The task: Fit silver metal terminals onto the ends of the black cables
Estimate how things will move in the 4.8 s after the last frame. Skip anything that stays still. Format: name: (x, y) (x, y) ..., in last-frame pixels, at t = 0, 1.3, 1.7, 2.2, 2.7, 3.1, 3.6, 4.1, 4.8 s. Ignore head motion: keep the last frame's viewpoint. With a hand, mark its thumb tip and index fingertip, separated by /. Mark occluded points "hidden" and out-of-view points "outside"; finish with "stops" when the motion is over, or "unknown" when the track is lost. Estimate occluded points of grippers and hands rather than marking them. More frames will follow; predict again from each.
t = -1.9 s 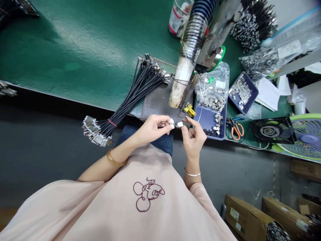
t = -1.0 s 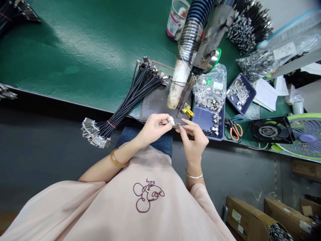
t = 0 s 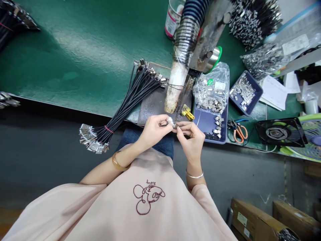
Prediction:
black cable bundle with silver terminals: (123, 109) (93, 116) hidden hidden hidden hidden hidden hidden hidden
black cable bundle with stripped ends: hidden outside outside outside outside outside outside outside (96, 63)
left hand: (172, 125)/(169, 129) (42, 152)/(12, 132) (47, 139)/(37, 110) unknown
right hand: (177, 129)/(179, 131) (93, 131)/(80, 125) unknown

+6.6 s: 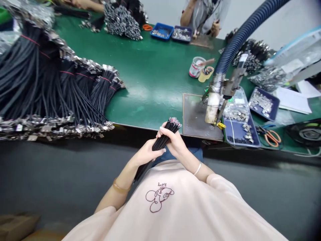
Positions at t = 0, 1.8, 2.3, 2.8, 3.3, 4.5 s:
black cable bundle with stripped ends: (156, 147) (230, 171) (197, 158) (198, 167) (187, 152) (184, 167)
left hand: (166, 150)/(163, 148) (221, 164)/(218, 165) (188, 144)/(192, 147) (191, 173)/(191, 161) (190, 148)/(192, 153) (189, 168)/(188, 161)
right hand: (160, 128)/(163, 129) (244, 177)/(235, 158) (224, 165)/(215, 151) (213, 170)/(210, 168) (210, 176)/(209, 149) (196, 167)/(190, 159)

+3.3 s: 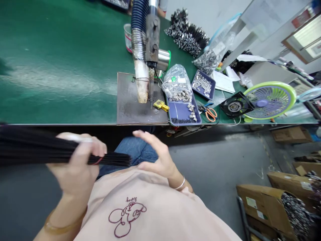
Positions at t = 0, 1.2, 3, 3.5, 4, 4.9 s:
black cable bundle with stripped ends: (58, 150) (121, 167) (152, 157) (51, 124) (56, 123) (76, 108)
small blue tray of silver terminals: (203, 84) (203, 84) (203, 84) hidden hidden (188, 105)
left hand: (100, 142)/(99, 148) (132, 166)/(132, 158) unknown
right hand: (131, 173)/(132, 137) (132, 163)/(126, 155) (153, 168)/(159, 162) unknown

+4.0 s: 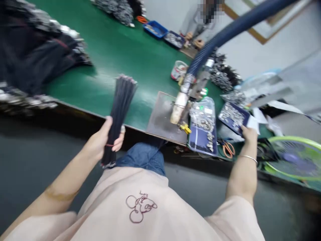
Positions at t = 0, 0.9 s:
black cable bundle with stripped ends: (118, 120) (133, 115)
left hand: (115, 116)/(125, 132) (134, 110)/(136, 128)

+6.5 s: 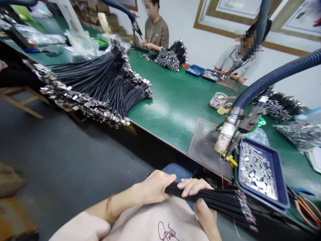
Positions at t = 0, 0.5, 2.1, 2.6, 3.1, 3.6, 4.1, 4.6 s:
black cable bundle with stripped ends: (201, 195) (210, 200) (195, 141) stops
thin silver solder wire: (222, 174) hidden (309, 231) (267, 198) (266, 182) (260, 174) (258, 186) (221, 183)
single black cable: hidden hidden hidden hidden hidden hidden (218, 179) (202, 174)
left hand: (172, 192)/(171, 191) (156, 194)/(163, 175) (205, 155)/(200, 146) unknown
right hand: (198, 200)/(190, 192) (218, 198)/(204, 197) outside (266, 215)/(260, 211) (267, 187)/(263, 184) (259, 175)/(257, 178) (229, 188)/(224, 184) (225, 189)/(221, 186)

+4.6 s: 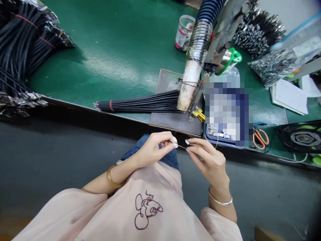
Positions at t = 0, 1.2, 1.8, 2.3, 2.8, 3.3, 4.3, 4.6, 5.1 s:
thin silver solder wire: (184, 147) (218, 137) (215, 137) (199, 131) (190, 129) (190, 124) stops
single black cable: (163, 144) (142, 119) (141, 122) (143, 122) stops
silver metal terminal: (188, 142) (186, 129) (185, 128) (192, 127) (187, 123) (190, 119) (188, 123) stops
left hand: (177, 144)/(175, 149) (182, 131)/(182, 133) (181, 132)/(180, 137) (185, 127)/(183, 130) (184, 126)/(182, 130) (186, 120)/(182, 126) (185, 125)/(184, 130) (184, 126)/(182, 130) (185, 124)/(182, 128)
right hand: (190, 151)/(185, 150) (189, 133)/(186, 132) (187, 133)/(185, 132) (195, 132)/(196, 133) (188, 132)/(189, 132) (191, 127)/(190, 127) (190, 128)/(189, 128) (188, 130)/(188, 128) (190, 127)/(190, 127)

